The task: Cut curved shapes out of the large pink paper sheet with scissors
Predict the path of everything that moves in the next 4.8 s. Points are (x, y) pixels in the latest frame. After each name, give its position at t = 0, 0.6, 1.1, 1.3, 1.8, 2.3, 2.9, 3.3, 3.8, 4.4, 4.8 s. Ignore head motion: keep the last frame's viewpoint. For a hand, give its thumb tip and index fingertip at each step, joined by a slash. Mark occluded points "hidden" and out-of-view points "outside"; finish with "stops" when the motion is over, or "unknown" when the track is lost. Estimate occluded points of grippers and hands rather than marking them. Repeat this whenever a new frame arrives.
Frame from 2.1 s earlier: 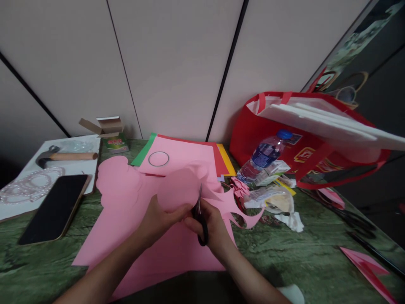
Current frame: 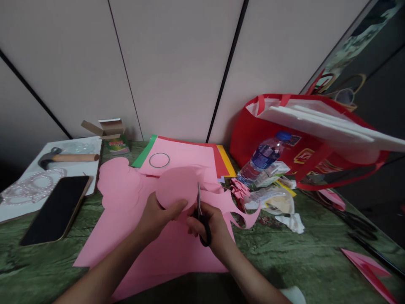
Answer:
left hand: (184, 202)/(179, 205) (179, 194)/(171, 209) (185, 198)/(179, 213) (186, 199)/(181, 217) (190, 204)/(185, 217) (191, 204)/(186, 218) (191, 202)/(185, 219) (190, 202)/(182, 220) (186, 203)/(178, 219) (183, 196)/(179, 218) (188, 204)/(189, 204)
right hand: (184, 219)/(190, 218) (183, 221)/(189, 221) (182, 221)/(188, 221) (180, 224)/(186, 221) (182, 224)/(190, 208) (182, 224)/(191, 212) (184, 220)/(191, 216) (184, 218)/(192, 216) (183, 219)/(191, 216) (182, 221)/(191, 219) (182, 224)/(189, 216)

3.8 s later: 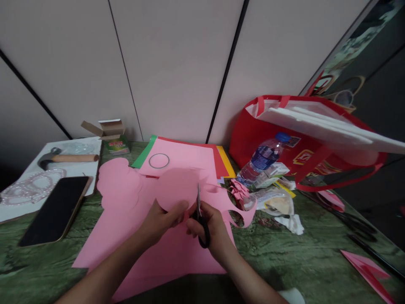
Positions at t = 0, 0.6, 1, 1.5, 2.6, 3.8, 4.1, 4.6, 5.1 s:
left hand: (185, 204)/(177, 221) (183, 197)/(179, 219) (188, 205)/(188, 206) (186, 206)/(182, 214) (184, 204)/(183, 208) (182, 198)/(174, 212) (185, 203)/(181, 214) (187, 205)/(182, 214) (186, 203)/(184, 211)

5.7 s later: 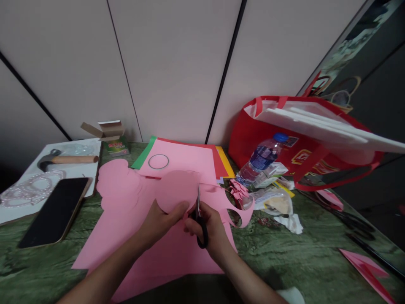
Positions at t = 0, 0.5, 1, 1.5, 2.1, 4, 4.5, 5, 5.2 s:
pink paper sheet with curved cutouts: (212, 197) (212, 197) (211, 197) (212, 196) (212, 197) (184, 182) stops
left hand: (187, 204)/(188, 215) (183, 202)/(177, 215) (181, 201)/(174, 215) (181, 197)/(173, 215) (185, 203)/(186, 211) (169, 183)/(164, 190) (177, 187)/(174, 188) (182, 192)/(168, 194) (183, 192)/(167, 195)
right hand: (183, 221)/(190, 216) (185, 220)/(191, 216) (184, 220)/(191, 217) (185, 219)/(191, 215) (183, 220)/(191, 215) (177, 228)/(184, 220) (180, 225)/(188, 209) (181, 218)/(189, 215) (182, 217)/(189, 214)

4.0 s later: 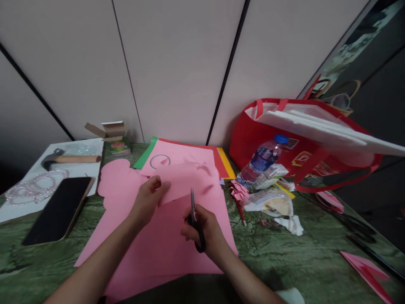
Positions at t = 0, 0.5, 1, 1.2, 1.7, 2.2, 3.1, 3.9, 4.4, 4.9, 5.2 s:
black-handled scissors: (196, 222) (199, 219) (201, 216) (201, 216) (201, 215) (203, 215) (204, 215) (207, 214) stops
pink paper sheet with curved cutouts: (185, 182) (188, 183) (188, 181) (188, 180) (187, 179) (189, 184) (189, 188) stops
left hand: (171, 183)/(166, 190) (179, 187)/(176, 187) (184, 191)/(170, 193) (185, 192)/(169, 194) (185, 192)/(170, 194) (188, 197)/(177, 196) (187, 197)/(180, 209) (190, 200)/(174, 214) (191, 201)/(173, 214) (192, 201)/(178, 212) (192, 204)/(181, 215)
right hand: (179, 226)/(186, 219) (182, 224)/(189, 209) (183, 217)/(191, 214) (184, 216)/(191, 214) (184, 217)/(190, 214) (186, 215)/(194, 212) (189, 212)/(194, 211) (190, 211)/(198, 210) (190, 210)/(198, 210) (190, 210)/(197, 211) (194, 209)/(198, 203)

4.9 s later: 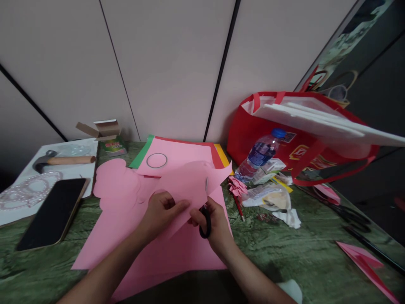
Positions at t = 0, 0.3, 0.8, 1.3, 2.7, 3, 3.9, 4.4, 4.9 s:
left hand: (189, 199)/(175, 212) (189, 203)/(178, 214) (188, 203)/(177, 215) (189, 203)/(178, 214) (186, 202)/(178, 209) (182, 195)/(178, 193) (181, 199)/(163, 205) stops
right hand: (187, 209)/(194, 209) (191, 208)/(195, 202) (189, 208)/(196, 204) (189, 207)/(195, 204) (190, 207)/(199, 211) (187, 210)/(196, 212) (188, 210)/(193, 196) (188, 210)/(197, 202) (188, 209)/(195, 199)

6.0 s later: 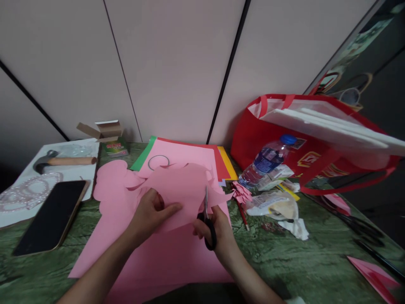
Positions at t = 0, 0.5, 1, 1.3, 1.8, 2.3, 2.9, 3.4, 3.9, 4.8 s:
left hand: (180, 203)/(164, 204) (179, 203)/(166, 202) (179, 205)/(158, 207) (179, 204)/(158, 208) (179, 205)/(159, 208) (176, 205)/(158, 205) (176, 206)/(158, 205) (174, 206)/(160, 202) (171, 207)/(152, 203) (195, 236)/(198, 216)
right hand: (192, 220)/(199, 211) (191, 221)/(200, 213) (190, 221)/(201, 204) (190, 221)/(203, 210) (191, 218)/(196, 205) (190, 220)/(195, 211) (191, 221)/(195, 211) (191, 221)/(196, 210) (190, 224)/(194, 209) (194, 217)/(196, 222)

